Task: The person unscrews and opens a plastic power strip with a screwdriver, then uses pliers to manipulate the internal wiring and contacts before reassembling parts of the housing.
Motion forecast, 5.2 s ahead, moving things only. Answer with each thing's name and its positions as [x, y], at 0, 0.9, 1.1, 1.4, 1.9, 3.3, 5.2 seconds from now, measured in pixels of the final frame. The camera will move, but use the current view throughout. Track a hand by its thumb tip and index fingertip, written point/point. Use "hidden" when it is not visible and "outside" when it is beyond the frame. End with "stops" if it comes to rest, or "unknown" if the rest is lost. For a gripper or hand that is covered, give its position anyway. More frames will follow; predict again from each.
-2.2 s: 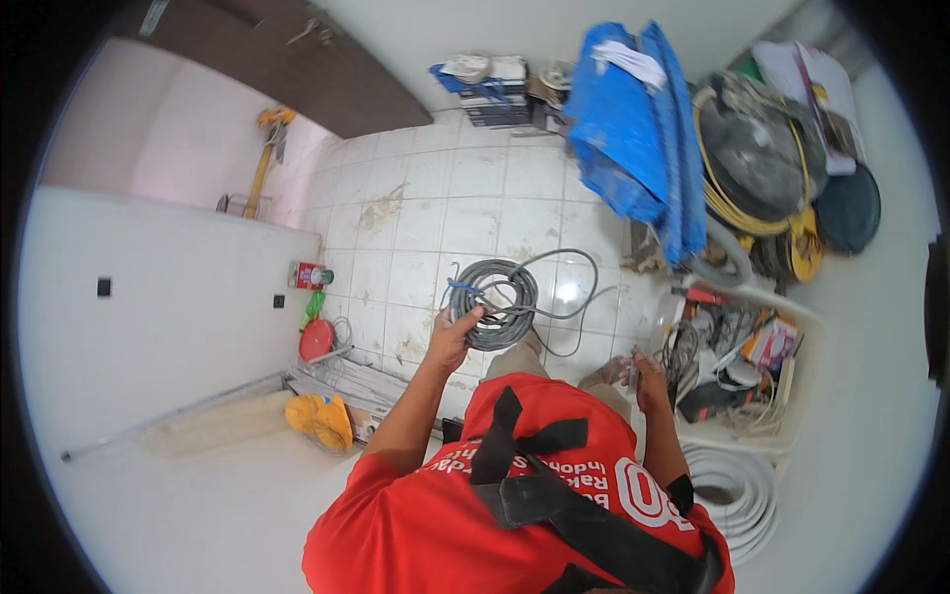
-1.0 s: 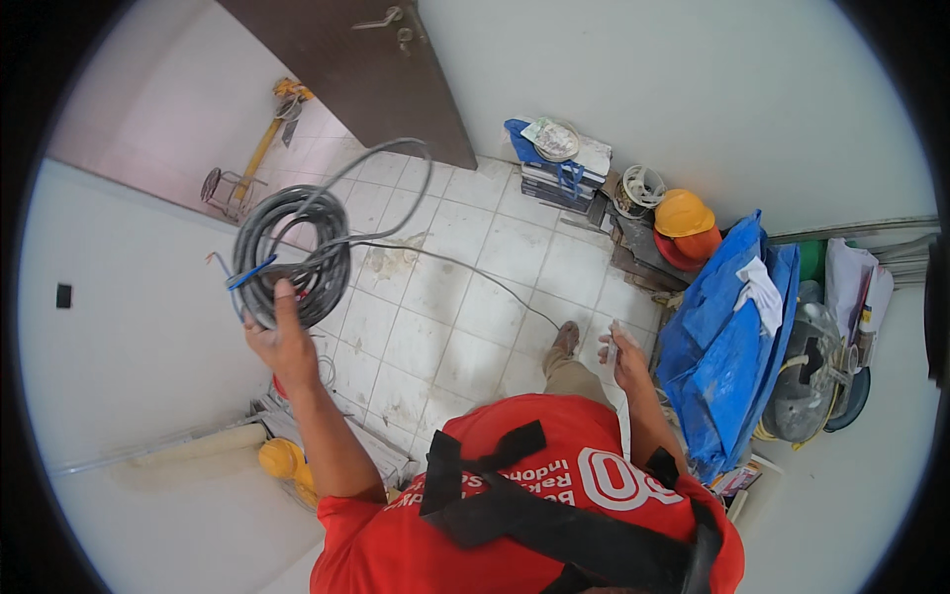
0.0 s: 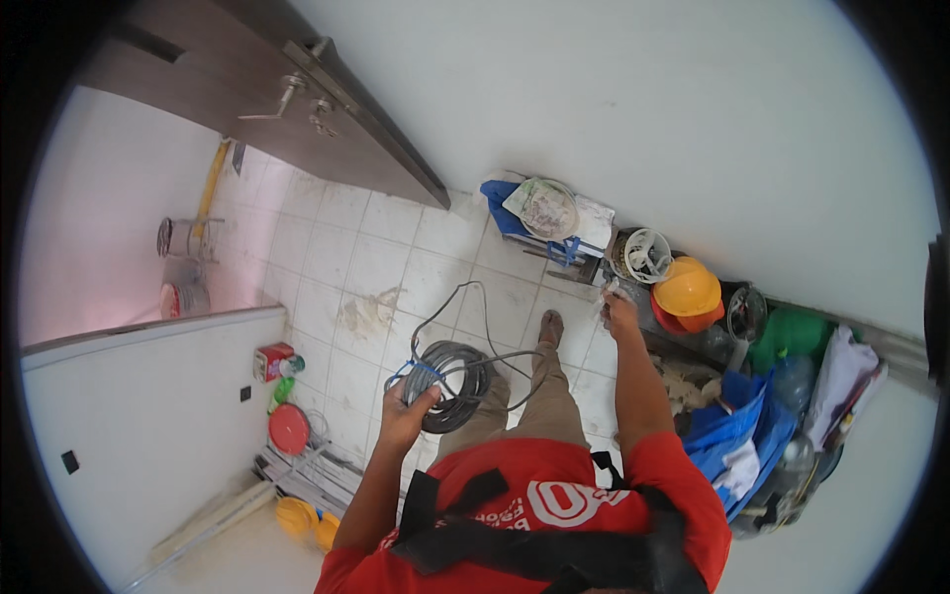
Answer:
coil of grey cable: [447, 386] [495, 351] [489, 347] [489, 361] [505, 473] outside outside
small flat grey hand tool: [610, 293] [600, 213] [592, 213] [592, 213] hidden hidden hidden
left hand: [434, 387]/[434, 384] [494, 370]/[485, 369] [492, 362]/[482, 352] [478, 382]/[481, 361] [502, 464]/[512, 448] outside outside
right hand: [605, 289]/[606, 288] [601, 229]/[607, 219] [587, 257]/[586, 257] [547, 348]/[542, 305] [519, 485]/[528, 448] outside outside/[664, 593]

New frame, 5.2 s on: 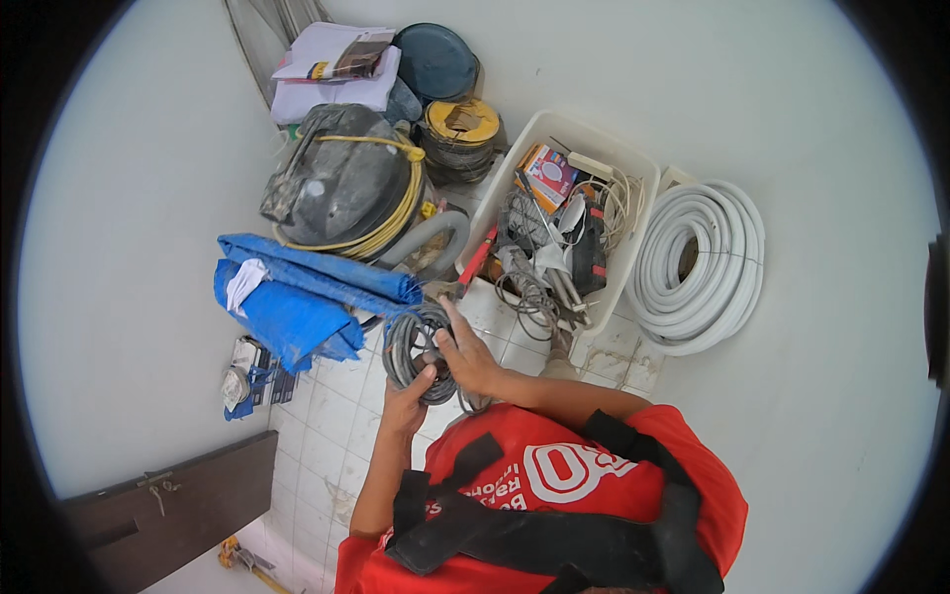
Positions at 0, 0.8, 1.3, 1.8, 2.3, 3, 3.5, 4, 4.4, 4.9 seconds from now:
coil of grey cable: [423, 350] [470, 295] [483, 355] [513, 428] [547, 412] [539, 429] [539, 435] [484, 492] [379, 566] outside
cream power strip with cord: [591, 166] [591, 166] [591, 166] [591, 166] [589, 172] [589, 171] [625, 107] [599, 95] [511, 250] [401, 461]
left hand: [433, 368]/[425, 341] [469, 299]/[468, 291] [482, 347]/[488, 351] [530, 414]/[526, 416] [563, 395]/[559, 400] [555, 411]/[554, 416] [550, 422]/[551, 427] [484, 481]/[483, 483] [383, 568]/[383, 566] outside
right hand: [441, 333]/[449, 299] [617, 278]/[604, 290] [635, 238]/[634, 247] [616, 200]/[646, 188] [607, 210]/[634, 198] [616, 202]/[618, 205] [655, 151]/[657, 154] [675, 149]/[677, 159] [650, 224]/[649, 211] [432, 435]/[429, 419]

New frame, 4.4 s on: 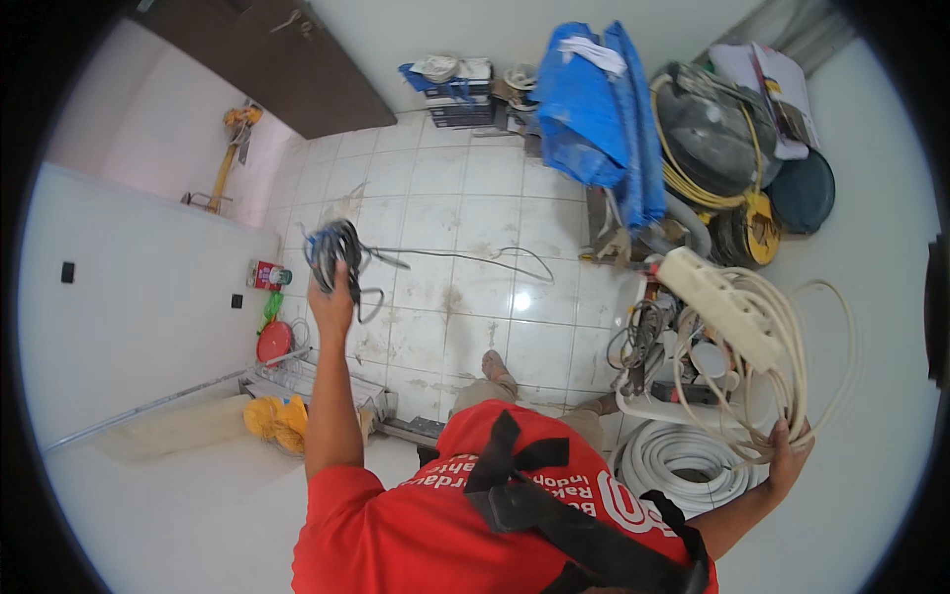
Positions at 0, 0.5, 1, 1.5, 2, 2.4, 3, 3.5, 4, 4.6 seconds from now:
coil of grey cable: [335, 258] [155, 138] [203, 71] [363, 139] [405, 184] [409, 196] stops
cream power strip with cord: [720, 309] [472, 252] [432, 166] [447, 156] [471, 201] [470, 206] [470, 206] [470, 206] [469, 204] [479, 216]
screwdriver with mottled grey handle: hidden hidden hidden hidden hidden hidden hidden [540, 94] [528, 64] [522, 156]
left hand: [344, 262]/[342, 262] [155, 143]/[163, 145] [208, 72]/[205, 78] [367, 140]/[363, 143] [417, 190]/[410, 181] [401, 236]/[405, 234] [366, 223]/[366, 233] [390, 236]/[389, 242] [462, 196]/[467, 180] [470, 192]/[478, 202]
right hand: [780, 420]/[783, 417] [555, 278]/[565, 271] [465, 160]/[471, 156] [469, 143]/[467, 135] [504, 195]/[503, 185] [455, 229]/[462, 232] [432, 192]/[436, 204] [541, 82]/[548, 80] [532, 65]/[534, 60] [525, 163]/[528, 163]

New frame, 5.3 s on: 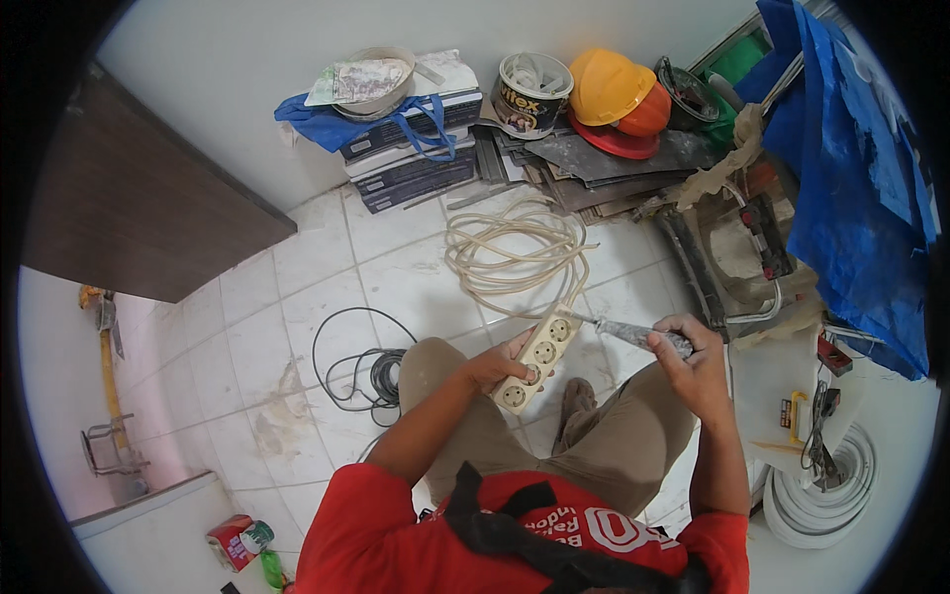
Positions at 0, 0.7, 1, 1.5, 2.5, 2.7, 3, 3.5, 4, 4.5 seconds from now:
cream power strip with cord: [534, 362] [549, 353] [551, 353] [557, 356] [549, 354] stops
screwdriver with mottled grey handle: [631, 333] [610, 356] [616, 355] [616, 356] [608, 362] stops
left hand: [532, 378]/[550, 332] [542, 371]/[558, 326] [545, 370]/[558, 324] [559, 374]/[567, 324] [576, 349]/[572, 323] [570, 356]/[567, 327] stops
right hand: [657, 337]/[661, 335] [629, 365]/[635, 357] [637, 360]/[638, 358] [626, 364]/[633, 356] [619, 371]/[617, 372] [615, 370]/[616, 361] [618, 373]/[613, 373] stops

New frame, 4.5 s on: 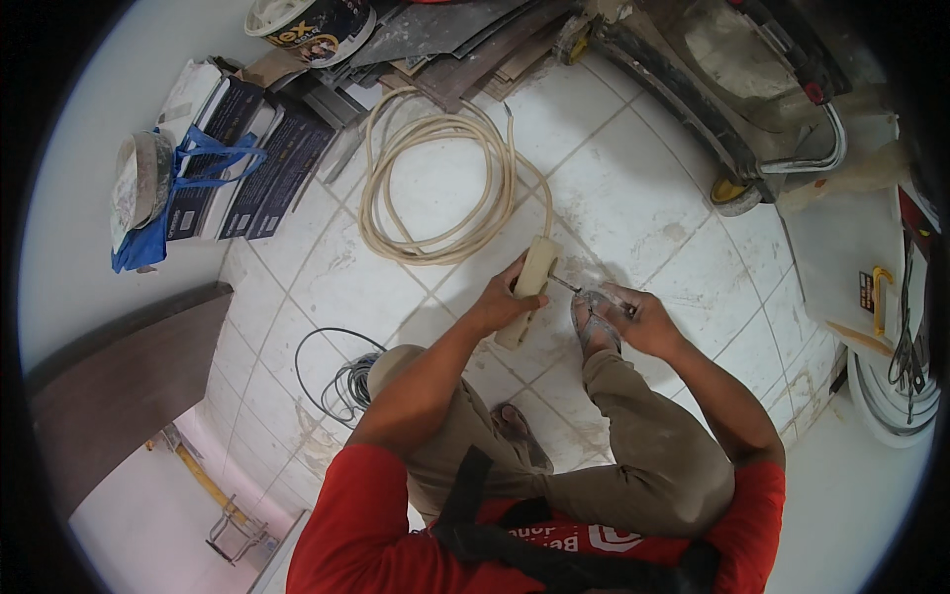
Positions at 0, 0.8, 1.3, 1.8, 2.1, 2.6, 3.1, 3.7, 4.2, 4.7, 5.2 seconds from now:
screwdriver with mottled grey handle: [598, 298] [598, 292] [592, 296] [599, 299] [590, 296] [596, 290] [593, 294] [619, 286] [604, 297] [603, 305] [604, 306]
left hand: [546, 301]/[535, 247] [549, 296]/[539, 245] [542, 298]/[531, 248] [538, 298]/[529, 252] stops
right hand: [611, 309]/[607, 300] [618, 307]/[615, 304] [608, 315]/[612, 307] [609, 315]/[611, 297] [607, 314]/[605, 303] [605, 318]/[611, 299] [606, 319]/[609, 305] [626, 304]/[622, 289] [619, 302]/[613, 296] [615, 299]/[607, 314] [615, 300]/[604, 315]

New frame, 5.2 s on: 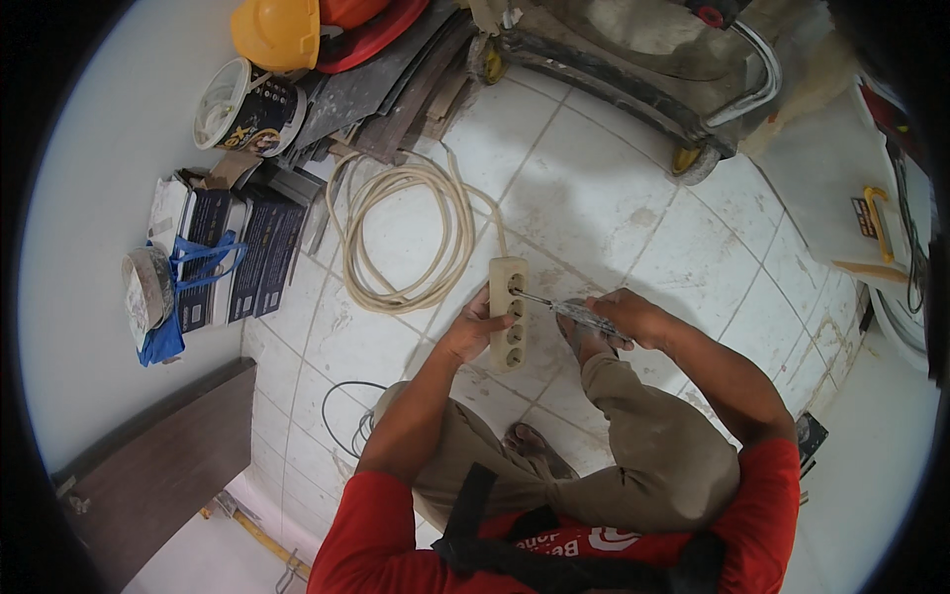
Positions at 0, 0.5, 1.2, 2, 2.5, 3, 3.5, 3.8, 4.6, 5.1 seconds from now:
cream power strip with cord: [509, 313] [509, 313] [509, 313] [509, 312] [507, 314] [508, 313] [509, 313] [508, 313] [507, 312] [522, 286]
screwdriver with mottled grey handle: [579, 313] [566, 315] [568, 309] [568, 309] [565, 309] [564, 309] [567, 308] [567, 307] [588, 286] [600, 323]
left hand: [511, 321]/[506, 277] [514, 322]/[504, 277] [511, 320]/[505, 276] [517, 321]/[507, 275] [512, 322]/[503, 277] [515, 321]/[505, 276] [514, 320]/[505, 276] [515, 320]/[504, 276] [513, 318]/[505, 275] [499, 266]/[530, 266]
right hand: [587, 304]/[583, 321] [576, 319]/[577, 319] [586, 318]/[580, 311] [579, 317]/[579, 308] [578, 318]/[575, 298] [583, 327]/[581, 317] [578, 316]/[581, 300] [575, 324]/[580, 299] [605, 307]/[602, 286] [621, 330]/[605, 313]

